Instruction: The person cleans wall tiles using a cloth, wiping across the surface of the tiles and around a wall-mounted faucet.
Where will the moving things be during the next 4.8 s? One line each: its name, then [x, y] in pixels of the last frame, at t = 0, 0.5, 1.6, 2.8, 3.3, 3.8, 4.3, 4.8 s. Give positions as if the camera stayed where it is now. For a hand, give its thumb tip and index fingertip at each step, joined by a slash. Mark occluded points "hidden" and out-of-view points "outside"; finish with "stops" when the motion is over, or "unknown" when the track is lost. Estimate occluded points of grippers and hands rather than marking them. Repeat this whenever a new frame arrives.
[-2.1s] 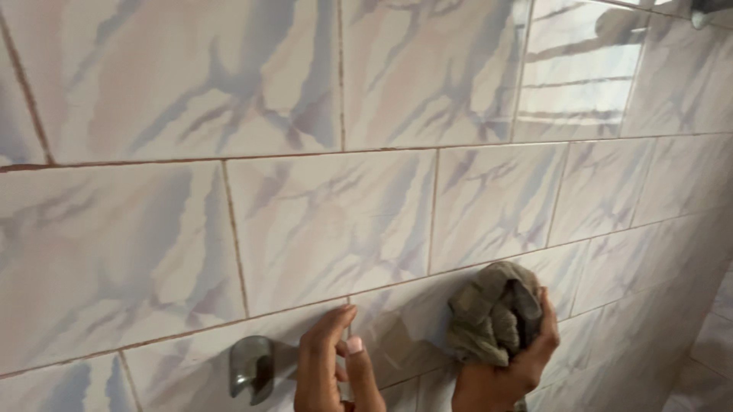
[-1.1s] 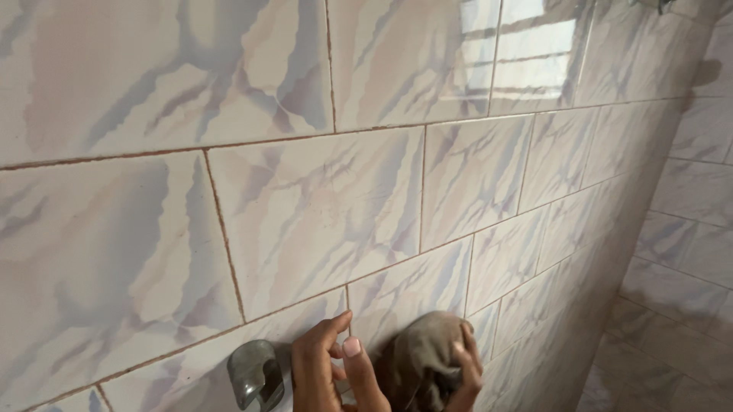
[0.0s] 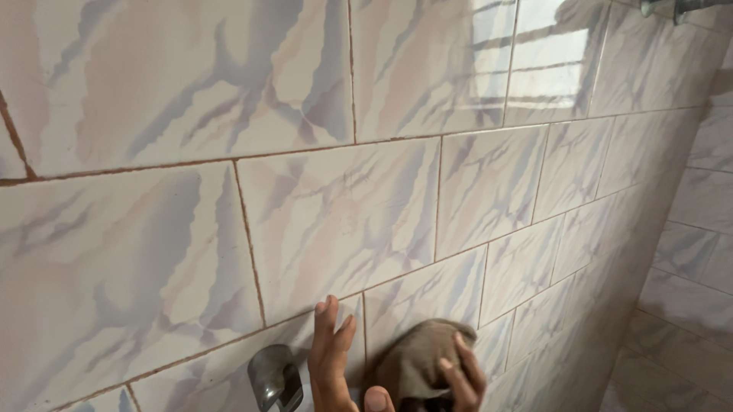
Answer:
gray-brown cleaning cloth: [427, 366] [490, 297] [488, 328] [474, 351] [432, 326] [457, 360] [449, 303] [446, 371]
left hand: [373, 384]/[346, 323] [376, 383]/[348, 323] [378, 372]/[353, 324] [379, 360]/[355, 326] stops
right hand: [427, 369]/[444, 356] [483, 292]/[529, 273] [483, 323]/[519, 304] [481, 340]/[505, 322] [428, 327]/[466, 289] [455, 354]/[488, 331] [456, 295]/[486, 266] [434, 390]/[458, 349]

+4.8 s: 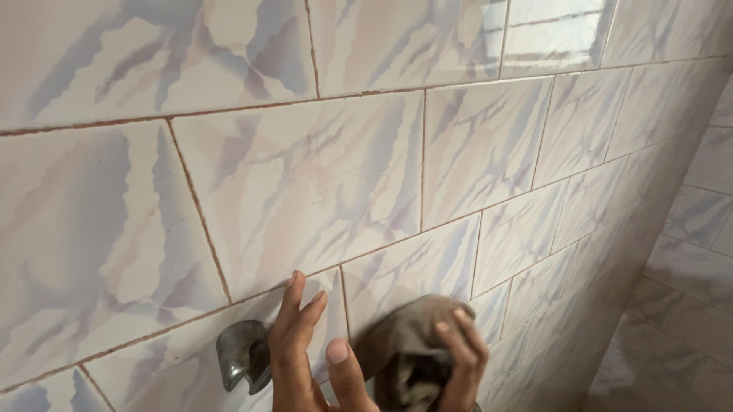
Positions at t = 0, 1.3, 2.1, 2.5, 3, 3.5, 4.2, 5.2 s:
gray-brown cleaning cloth: [421, 348] [423, 338] [394, 356] [344, 362] [306, 405] outside outside outside
left hand: [332, 338]/[316, 302] [251, 401]/[260, 349] [244, 411]/[215, 389] outside/[221, 396] outside/[229, 407] outside outside outside
right hand: [406, 368]/[437, 324] [407, 329]/[448, 305] [374, 368]/[429, 310] [296, 373]/[371, 316] [274, 409]/[343, 370] outside outside/[303, 411] outside

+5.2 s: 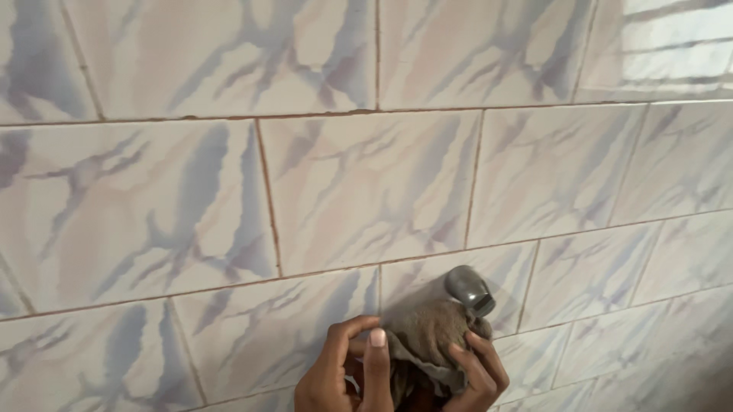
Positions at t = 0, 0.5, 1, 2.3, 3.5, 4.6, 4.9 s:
gray-brown cleaning cloth: [432, 347] [538, 314] [480, 349] [524, 334] [536, 308] [507, 305] [527, 344]
left hand: [380, 323]/[376, 319] [464, 309]/[452, 307] [426, 327]/[416, 328] [460, 301]/[439, 296] [473, 306]/[470, 275] [400, 305]/[401, 297] [446, 320]/[431, 308]
right hand: [416, 347]/[455, 350] [551, 335]/[581, 295] [475, 352]/[519, 344] [539, 334]/[573, 322] [571, 327]/[587, 295] [566, 320]/[545, 265] [541, 340]/[543, 303]

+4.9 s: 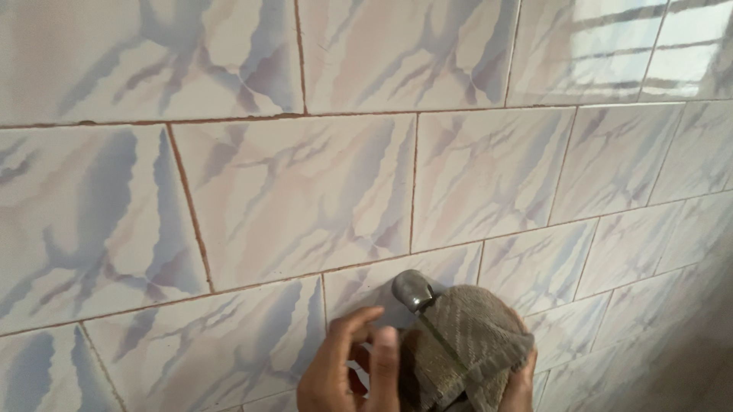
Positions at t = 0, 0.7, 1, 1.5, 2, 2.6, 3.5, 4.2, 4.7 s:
gray-brown cleaning cloth: [467, 347] [446, 298] [447, 329] [432, 296] [446, 333] [427, 309] [404, 334] [448, 353] [420, 352]
left hand: [379, 329]/[369, 317] [381, 293]/[371, 250] [428, 278]/[433, 253] [393, 329]/[365, 313] [397, 316]/[386, 284] [380, 337]/[360, 322] [366, 374]/[343, 348] [387, 351]/[380, 332] [405, 360]/[382, 338]
right hand: [481, 342]/[482, 305] [501, 313]/[478, 255] [456, 362]/[451, 315] [494, 304]/[450, 249] [475, 333]/[482, 299] [485, 309]/[447, 262] [410, 372]/[378, 350] [453, 369]/[472, 342] [399, 387]/[416, 388]

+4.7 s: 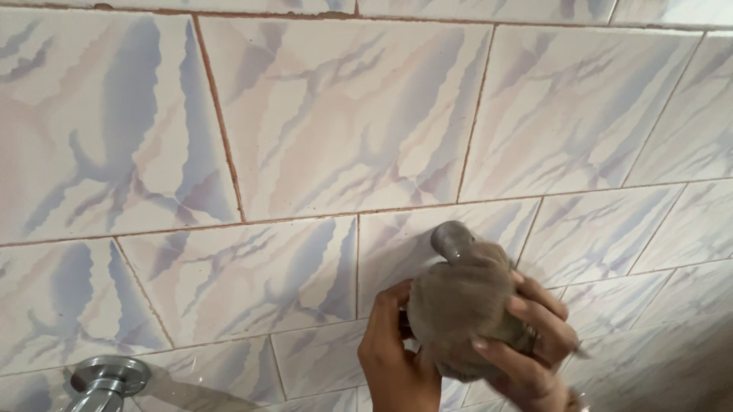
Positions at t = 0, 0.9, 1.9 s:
gray-brown cleaning cloth: [464, 311] [411, 300] [382, 283]
left hand: [445, 317]/[421, 290] [385, 303]/[342, 279] [343, 303]/[338, 271]
right hand: [437, 344]/[459, 348] [428, 349]/[433, 312] [378, 319]/[408, 275]

